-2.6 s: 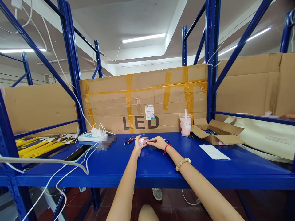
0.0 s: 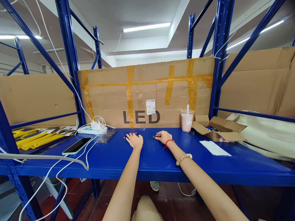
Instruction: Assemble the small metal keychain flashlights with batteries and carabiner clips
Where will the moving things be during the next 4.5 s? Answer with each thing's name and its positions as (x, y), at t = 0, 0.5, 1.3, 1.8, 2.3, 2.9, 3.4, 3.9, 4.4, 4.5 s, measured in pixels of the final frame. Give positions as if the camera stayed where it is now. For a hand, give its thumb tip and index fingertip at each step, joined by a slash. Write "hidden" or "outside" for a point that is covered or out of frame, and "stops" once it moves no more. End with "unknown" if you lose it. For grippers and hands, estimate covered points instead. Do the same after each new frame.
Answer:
red keychain flashlight: (132, 134) (132, 134) hidden hidden hidden hidden hidden (136, 135) (144, 134) (145, 134)
left hand: (138, 136)/(134, 133) (140, 137)/(133, 135) (142, 137)/(135, 134) (142, 137)/(134, 135) (142, 138)/(134, 135) (141, 137)/(134, 133) (140, 137)/(134, 133) (144, 137)/(145, 137) (149, 137)/(149, 135) (146, 137)/(145, 135)

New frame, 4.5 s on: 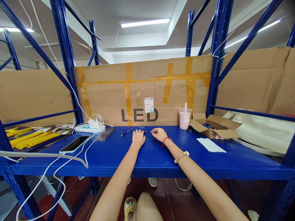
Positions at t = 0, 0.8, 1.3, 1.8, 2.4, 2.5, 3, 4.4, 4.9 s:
red keychain flashlight: (143, 132) (150, 134) (150, 134) (151, 134) (151, 134) (151, 135) (150, 136) (149, 140) (149, 140)
left hand: (144, 135)/(143, 133) (148, 135)/(150, 135) (147, 135)/(149, 134) (146, 134)/(149, 134) (148, 136)/(148, 135) (148, 137)/(147, 135) (148, 137)/(147, 137) (146, 133)/(146, 136) (145, 131)/(144, 133)
right hand: (154, 134)/(150, 133) (152, 134)/(150, 133) (148, 136)/(148, 134) (150, 138)/(148, 135) (151, 138)/(148, 134) (151, 138)/(148, 134) (152, 136)/(149, 134) (150, 136)/(149, 136) (148, 136)/(148, 137)

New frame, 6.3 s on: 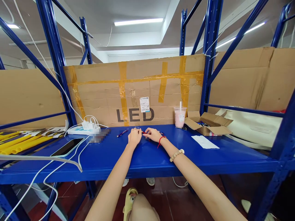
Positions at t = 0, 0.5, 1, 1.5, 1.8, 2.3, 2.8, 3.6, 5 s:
blue-purple keychain flashlight: (122, 133) (122, 133) (122, 133) (122, 133) (122, 133) (122, 133) (124, 132) (143, 131) (146, 131)
left hand: (140, 129)/(142, 134) (138, 127)/(140, 132) (136, 126)/(140, 130) (138, 127)/(143, 131) (137, 127)/(143, 131) (137, 126)/(143, 130) (129, 134)/(127, 132) (147, 136)/(146, 130) (141, 125)/(141, 132)

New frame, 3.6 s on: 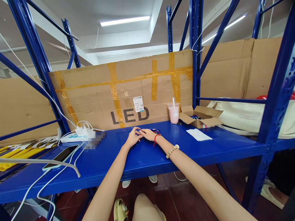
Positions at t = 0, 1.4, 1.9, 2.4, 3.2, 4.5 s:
left hand: (143, 136)/(141, 130) (136, 125)/(137, 132) (129, 126)/(136, 130) stops

